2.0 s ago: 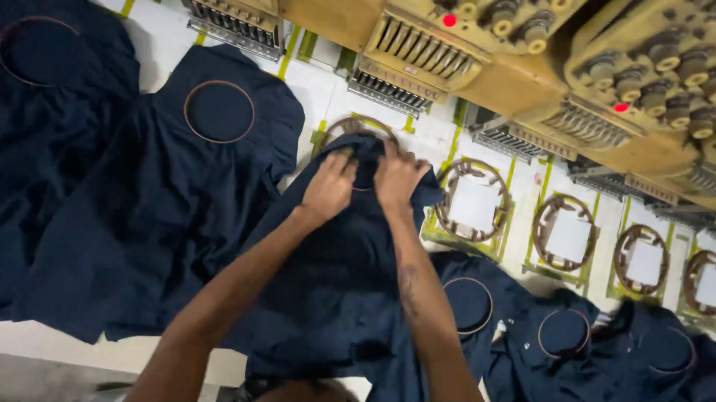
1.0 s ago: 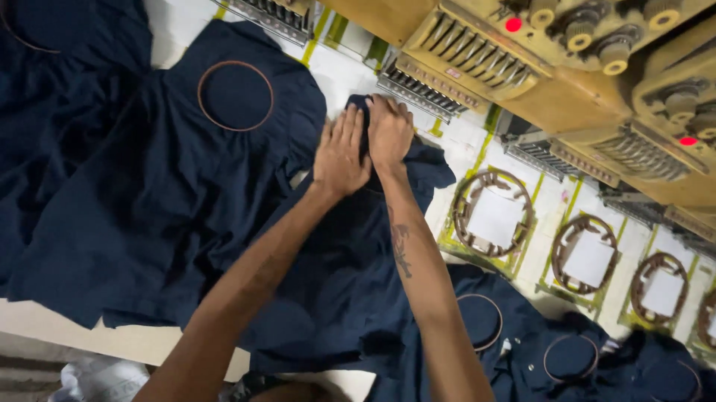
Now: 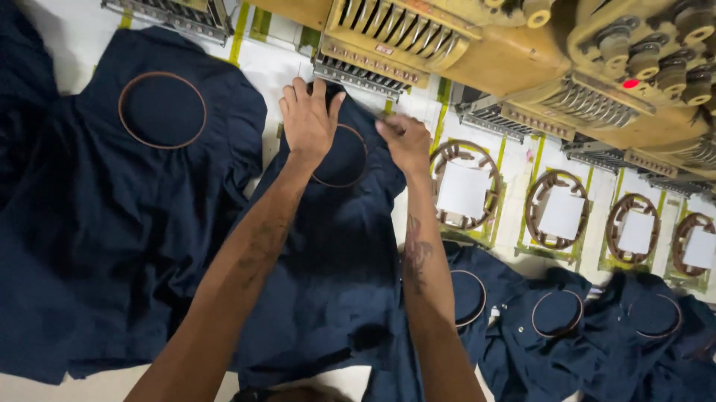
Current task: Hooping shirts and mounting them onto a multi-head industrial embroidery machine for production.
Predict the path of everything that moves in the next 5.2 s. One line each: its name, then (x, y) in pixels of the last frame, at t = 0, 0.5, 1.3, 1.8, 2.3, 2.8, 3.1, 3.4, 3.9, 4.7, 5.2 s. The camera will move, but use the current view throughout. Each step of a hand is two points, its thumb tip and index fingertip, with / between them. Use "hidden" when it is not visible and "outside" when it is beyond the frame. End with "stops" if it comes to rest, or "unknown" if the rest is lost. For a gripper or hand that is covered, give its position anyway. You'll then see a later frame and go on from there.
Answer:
navy shirt with embroidery hoop: (327, 240) (325, 235) (313, 239) (326, 237) (319, 233) (322, 238) (322, 237) (319, 237) (324, 236) (320, 225) (316, 232)
left hand: (341, 90)/(318, 82) (342, 90)/(316, 82) (373, 193)/(378, 187) (382, 128)/(392, 116) (397, 150)/(400, 120) (402, 139)/(396, 111) (405, 142)/(398, 111) (405, 138)/(395, 107) (398, 133)/(398, 107) (403, 147)/(402, 117) (405, 234)/(401, 211)
right hand: (379, 120)/(386, 119) (391, 106)/(403, 117) (365, 136)/(381, 110) (411, 147)/(416, 144) (394, 167)/(400, 149) (405, 182)/(414, 170) (410, 189)/(416, 184) (419, 192)/(430, 190) (395, 189)/(396, 200) (382, 188)/(393, 166) (358, 143)/(368, 118)

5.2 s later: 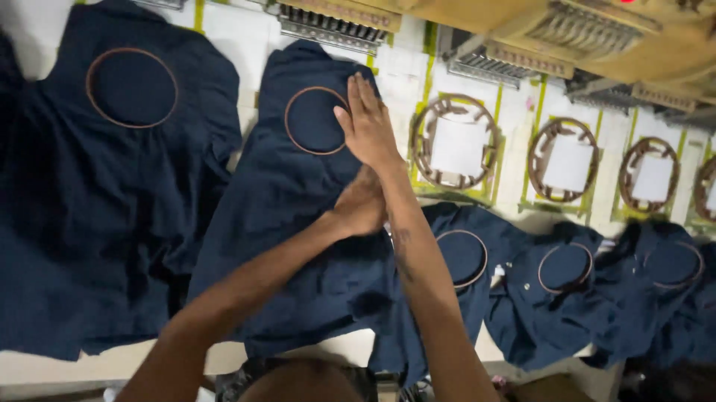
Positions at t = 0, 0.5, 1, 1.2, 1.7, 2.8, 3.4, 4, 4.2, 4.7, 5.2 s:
navy shirt with embroidery hoop: (302, 203) (300, 199) (304, 198) (303, 210) (299, 217) (344, 284) stops
navy shirt with embroidery hoop: (453, 288) (453, 288) (453, 288) (453, 288) (453, 288) (587, 381) (536, 384) (533, 380) (530, 381) (523, 369) (512, 365)
left hand: (401, 200)/(395, 177) (323, 81)/(308, 43) (322, 173)/(277, 121) (314, 203)/(263, 142) (370, 188)/(364, 148) (537, 398)/(528, 372) (534, 367)/(515, 368) (526, 375)/(515, 369) (529, 368)/(514, 375) (529, 355)/(518, 346) (430, 261)/(425, 240)
right hand: (341, 107)/(348, 78) (334, 91)/(350, 63) (339, 156)/(361, 120) (335, 167)/(368, 128) (389, 181)/(406, 156) (658, 365)/(660, 354) (550, 368)/(546, 373) (556, 348)/(548, 360) (545, 350)/(543, 356) (543, 354)/(538, 366) (549, 345)/(547, 362)

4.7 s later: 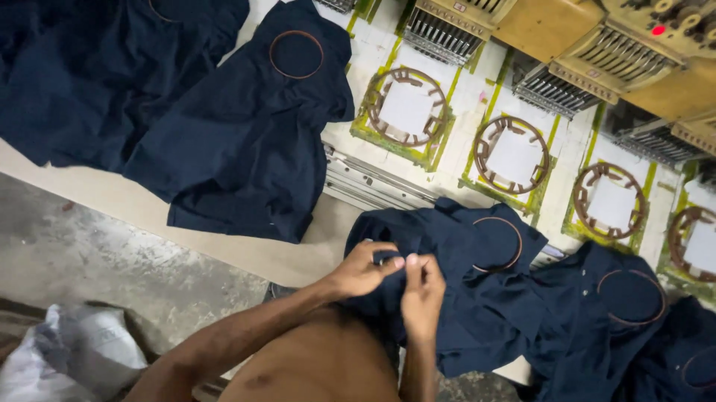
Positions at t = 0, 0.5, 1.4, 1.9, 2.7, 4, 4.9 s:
navy shirt with embroidery hoop: (248, 128) (248, 128) (262, 122) (247, 125) stops
navy shirt with embroidery hoop: (392, 268) (386, 268) (386, 251) (387, 263) (387, 254) (419, 318) (377, 160)
left hand: (404, 263)/(401, 263) (332, 146)/(330, 122) (279, 71)/(250, 47) (402, 289)/(398, 260) (371, 241)/(368, 250) (390, 312)/(416, 258) (378, 92)/(366, 100)
right hand: (415, 259)/(410, 276) (430, 266)/(426, 285) (420, 247)/(416, 262) (425, 258)/(422, 263) (419, 272)/(413, 280) (484, 292)/(485, 278) (429, 127)/(443, 113)

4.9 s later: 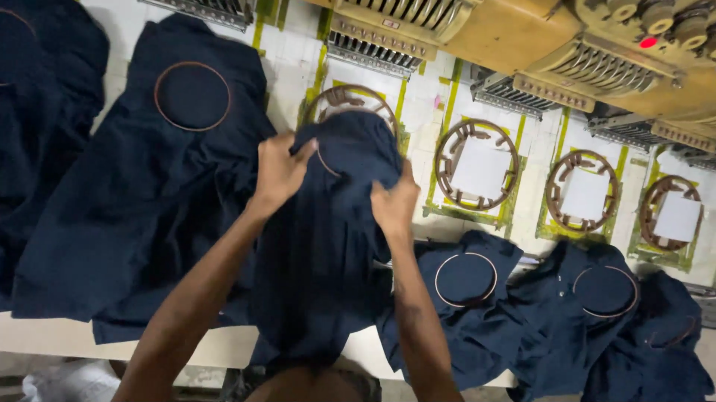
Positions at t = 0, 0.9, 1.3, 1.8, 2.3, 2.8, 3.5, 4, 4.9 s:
navy shirt with embroidery hoop: (324, 234) (323, 226) (321, 229) (318, 234) (336, 221) (337, 284) (341, 293) (343, 253) (340, 270)
left hand: (310, 143)/(297, 157) (322, 124)/(316, 136) (334, 155)/(322, 128) (330, 164)/(306, 113) (318, 324)/(321, 322) (306, 351)/(302, 363) (294, 307)/(312, 291) (217, 303)/(239, 275) (283, 364)/(272, 297)
right hand: (379, 184)/(393, 161) (368, 161)/(382, 130) (342, 165)/(380, 129) (350, 171)/(390, 142) (422, 209)/(439, 193) (369, 356)/(360, 356) (344, 352)/(360, 321) (429, 257)/(440, 238) (432, 347)/(419, 323)

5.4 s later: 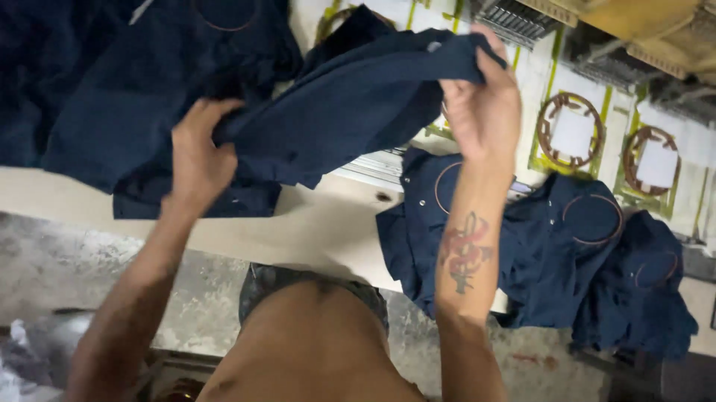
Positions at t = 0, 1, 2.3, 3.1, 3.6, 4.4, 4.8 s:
navy shirt with embroidery hoop: (341, 100) (335, 126) (341, 130) (333, 126) (356, 125) (346, 141) (346, 154)
left hand: (222, 151)/(245, 110) (257, 197)/(275, 182) (255, 187)/(261, 176) (265, 200)/(273, 181) (267, 218)/(288, 197) (317, 166)/(326, 152) (355, 70)/(345, 45)
right hand: (473, 54)/(473, 32) (510, 287)/(540, 300) (365, 298)/(363, 333) (346, 317)/(340, 306) (391, 234)/(405, 216) (458, 259)/(458, 307) (374, 33)/(385, 6)

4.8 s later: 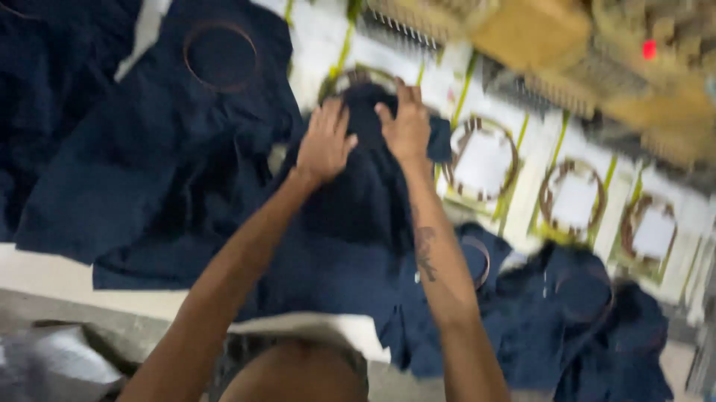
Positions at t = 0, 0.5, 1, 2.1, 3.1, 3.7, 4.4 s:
navy shirt with embroidery hoop: (341, 212) (336, 194) (330, 190) (351, 180) (352, 182) (346, 174) (347, 194)
left hand: (357, 134)/(349, 106) (360, 116)/(343, 76) (348, 101)/(345, 66) (385, 46)/(360, 32) (389, 45)/(365, 38) (387, 60)/(365, 53) (362, 152)/(345, 105)
right hand: (381, 101)/(395, 74) (342, 38)/(347, 37) (340, 35)/(355, 38) (417, 78)/(419, 77) (423, 68)/(437, 84) (415, 91)/(435, 72) (418, 120)/(439, 102)

